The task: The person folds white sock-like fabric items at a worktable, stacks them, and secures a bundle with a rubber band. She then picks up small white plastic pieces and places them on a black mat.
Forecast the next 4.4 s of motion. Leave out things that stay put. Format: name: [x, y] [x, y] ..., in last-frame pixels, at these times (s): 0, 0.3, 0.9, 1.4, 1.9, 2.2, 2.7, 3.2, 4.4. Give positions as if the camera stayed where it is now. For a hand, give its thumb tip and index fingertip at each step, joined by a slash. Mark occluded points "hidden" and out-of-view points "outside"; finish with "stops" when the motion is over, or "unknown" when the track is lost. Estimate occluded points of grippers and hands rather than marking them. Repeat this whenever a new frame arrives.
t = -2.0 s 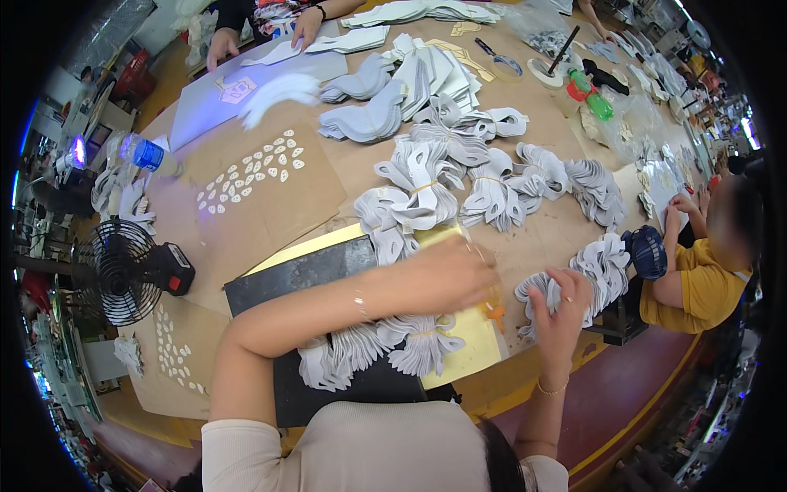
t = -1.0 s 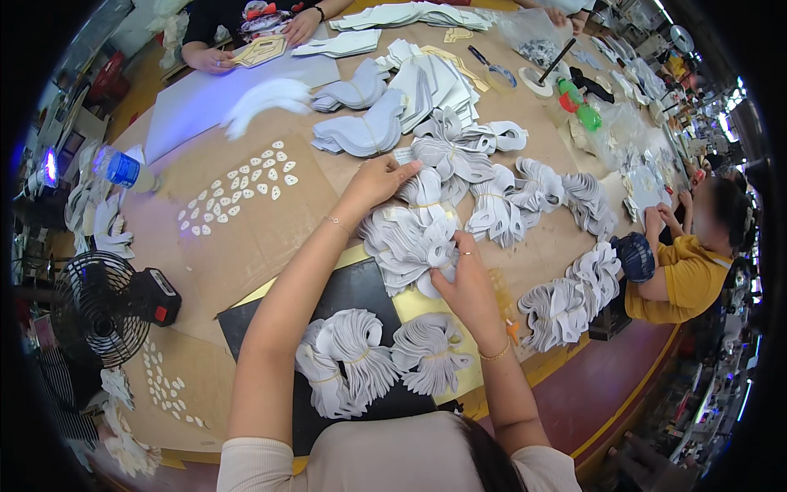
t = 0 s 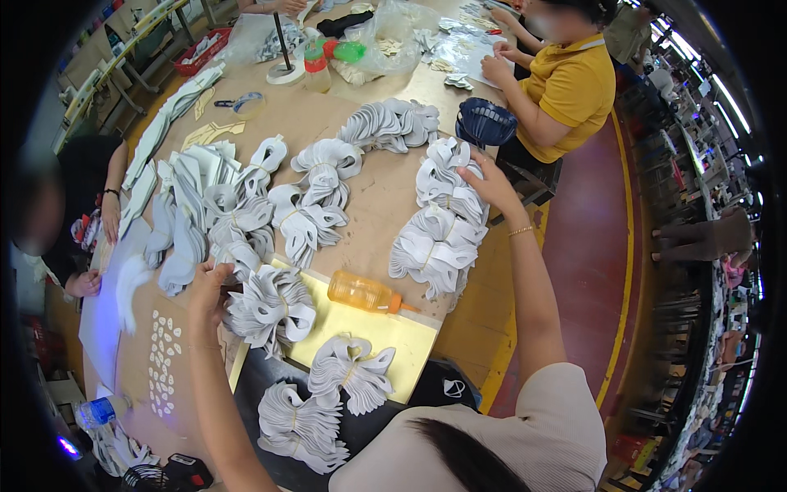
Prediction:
banded bundle of white fabric pieces: [237, 253] [216, 252] [461, 172] [433, 176] [434, 178] [437, 164] [441, 178] hidden hidden
banded bundle of white fabric pieces: [445, 169] [445, 169] [531, 153] [461, 145] [456, 149] [445, 149] [470, 154] stops
banded bundle of grey-white fabric pieces: [382, 125] [382, 125] [382, 125] [382, 125] [382, 125] [382, 125] [382, 127] [385, 153] [408, 168]
left hand: [229, 264]/[219, 262] [184, 250]/[172, 239] [472, 176]/[463, 150] [478, 201]/[471, 170] [479, 204]/[468, 172] [479, 211]/[467, 166] [361, 318]/[346, 267] [330, 278]/[318, 233] [378, 218]/[343, 169]
right hand: [461, 169]/[465, 150] [466, 172]/[482, 145] [519, 170]/[547, 140] [472, 162]/[477, 134] [472, 162]/[463, 145] [457, 140]/[447, 124] [409, 110]/[408, 91] [401, 137]/[392, 106] [418, 167]/[402, 159]

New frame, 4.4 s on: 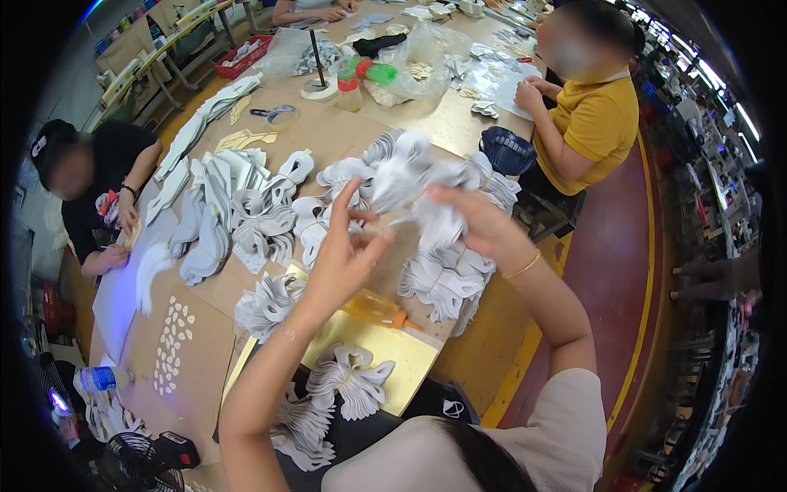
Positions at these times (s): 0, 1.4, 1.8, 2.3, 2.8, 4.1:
banded bundle of grey-white fabric pieces: [418, 192] [340, 184] [337, 226] [300, 242] [205, 334] [207, 356]
left hand: [389, 236]/[361, 188] [309, 166]/[323, 182] [310, 187]/[330, 209] [261, 222]/[284, 221] [174, 334]/[190, 318] [183, 360]/[189, 347]
right hand: [429, 191]/[417, 182] [348, 206]/[333, 144] [336, 227]/[334, 188] [300, 227]/[299, 213] [403, 133]/[394, 128] [317, 226]/[319, 215]

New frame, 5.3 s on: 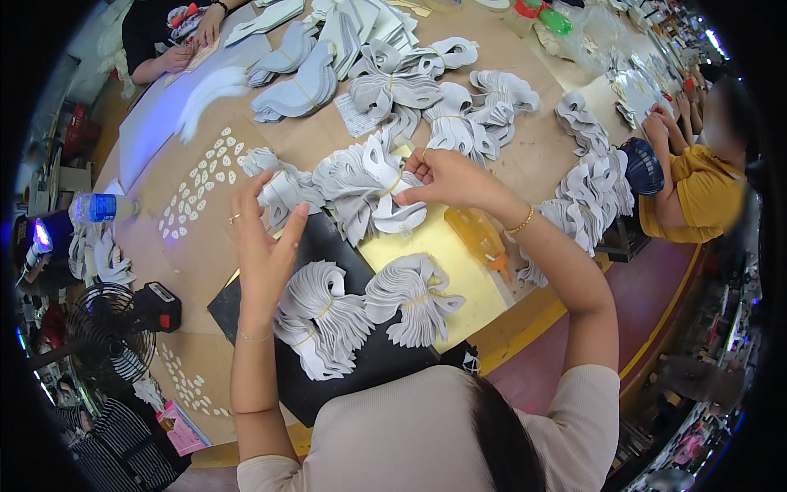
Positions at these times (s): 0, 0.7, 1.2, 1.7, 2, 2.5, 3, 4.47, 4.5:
banded bundle of white fabric pieces: [379, 188] [473, 132] [570, 133] [554, 125] stops
banded bundle of white fabric pieces: [454, 122] [454, 122] [454, 122] [454, 122] [454, 122] [454, 122] [473, 122] [399, 237] [398, 238]
left hand: [302, 207]/[269, 174] [325, 221]/[301, 183] [329, 221]/[306, 181] [331, 233]/[307, 193] [318, 241]/[293, 203] [295, 241]/[267, 211] [256, 268]/[231, 244] [374, 306]/[328, 212] [373, 304]/[329, 211]
right hand: [400, 203]/[413, 179] [489, 162]/[494, 133] [574, 145]/[580, 130] [560, 112]/[561, 108] [502, 65]/[503, 65] [428, 123]/[453, 96] [474, 111]/[478, 81] [397, 260]/[362, 261] [397, 260]/[363, 262]

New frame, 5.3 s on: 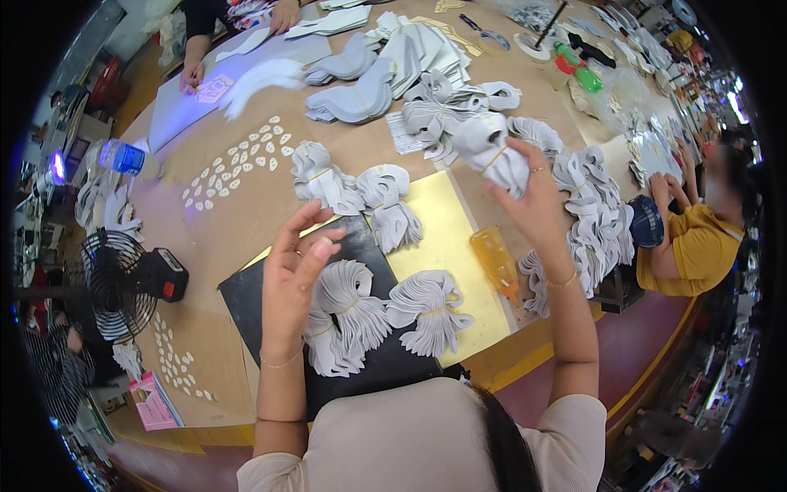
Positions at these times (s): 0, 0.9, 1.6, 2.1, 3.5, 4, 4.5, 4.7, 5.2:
banded bundle of grey-white fabric pieces: [433, 117] [442, 102] [420, 199] [486, 100] [434, 153] stops
banded bundle of white fabric pieces: [429, 311] [429, 311] [429, 311] [429, 311] [424, 283] [402, 269] [390, 295] [388, 297] [382, 294]
left hand: [326, 241]/[317, 202] [289, 242]/[290, 222] [375, 259]/[390, 258] [297, 246]/[309, 229] [355, 323]/[351, 289] [367, 312]/[349, 265] [370, 298]/[352, 262] [346, 271]/[344, 263] [351, 288]/[336, 268]
right hand: [487, 191]/[502, 144] [444, 135]/[451, 104] [397, 217]/[405, 158] [460, 139]/[480, 92] [427, 308]/[440, 253] [405, 290]/[404, 250] [405, 289]/[397, 276] [404, 291]/[397, 282] [403, 292]/[398, 286]

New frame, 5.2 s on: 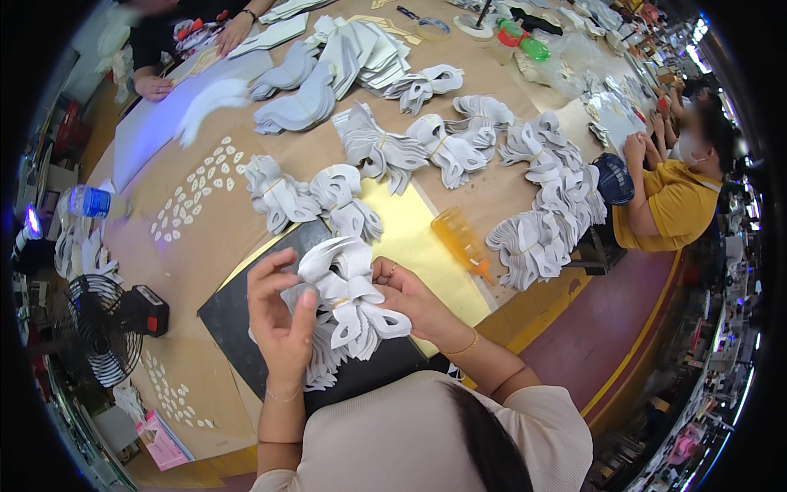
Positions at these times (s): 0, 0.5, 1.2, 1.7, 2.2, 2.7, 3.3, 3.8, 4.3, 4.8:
banded bundle of white fabric pieces: [349, 295] [354, 292] [329, 295] [323, 292] [327, 294] [327, 294] [297, 314] [289, 258] stops
banded bundle of white fabric pieces: [427, 86] [427, 86] [427, 86] [427, 86] [426, 68] [586, 64] [557, 140] [447, 156] [323, 250] [337, 246]
banded bundle of white fabric pieces: [481, 122] [481, 122] [481, 122] [481, 122] [481, 122] [481, 122] [481, 122] [481, 122] [481, 122] [465, 100]
left hand: [314, 293]/[297, 276] [350, 309]/[328, 278] [294, 267]/[319, 254] [296, 265]/[315, 252] [296, 264]/[319, 253] [294, 261]/[319, 251] [254, 295]/[276, 257] [291, 263]/[246, 225] [320, 256]/[301, 223] [338, 253]/[304, 217]
right hand: [368, 289]/[364, 284] [368, 286]/[367, 281] [379, 320]/[366, 293] [416, 66]/[437, 64] [405, 63]/[444, 58] [613, 51]/[584, 29] [546, 155]/[571, 127] [429, 187]/[449, 126] [425, 140]/[445, 124] [461, 101]/[487, 83]

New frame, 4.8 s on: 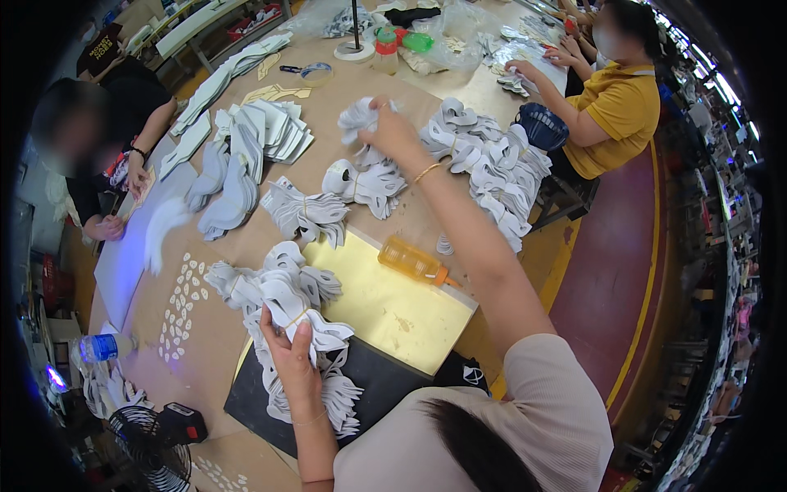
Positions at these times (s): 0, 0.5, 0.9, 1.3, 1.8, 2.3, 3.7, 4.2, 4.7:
banded bundle of grey-white fabric pieces: [231, 284] [231, 284] [231, 284] [231, 284] [231, 284] [231, 284] [231, 284] [208, 225] [408, 202]
banded bundle of white fabric pieces: [303, 315] [307, 310] [307, 308] [314, 276] [427, 179] hidden [417, 191] [417, 191] hidden
banded bundle of white fabric pieces: [366, 128] [427, 153] [417, 164] [417, 164] hidden hidden hidden hidden hidden
left hand: [306, 321]/[270, 300] [306, 319]/[277, 298] [317, 316]/[280, 295] [338, 337]/[274, 308] [332, 329]/[284, 297] [334, 327]/[286, 296] [357, 332]/[345, 306] [367, 339]/[365, 322] [367, 336]/[364, 320]
right hand: [362, 132]/[380, 102] [436, 170]/[428, 138] [383, 223]/[377, 198] [334, 302]/[323, 226] [430, 206]/[435, 174] [348, 187]/[346, 160] [269, 264]/[253, 242] [224, 237]/[229, 185] [424, 219]/[438, 179]

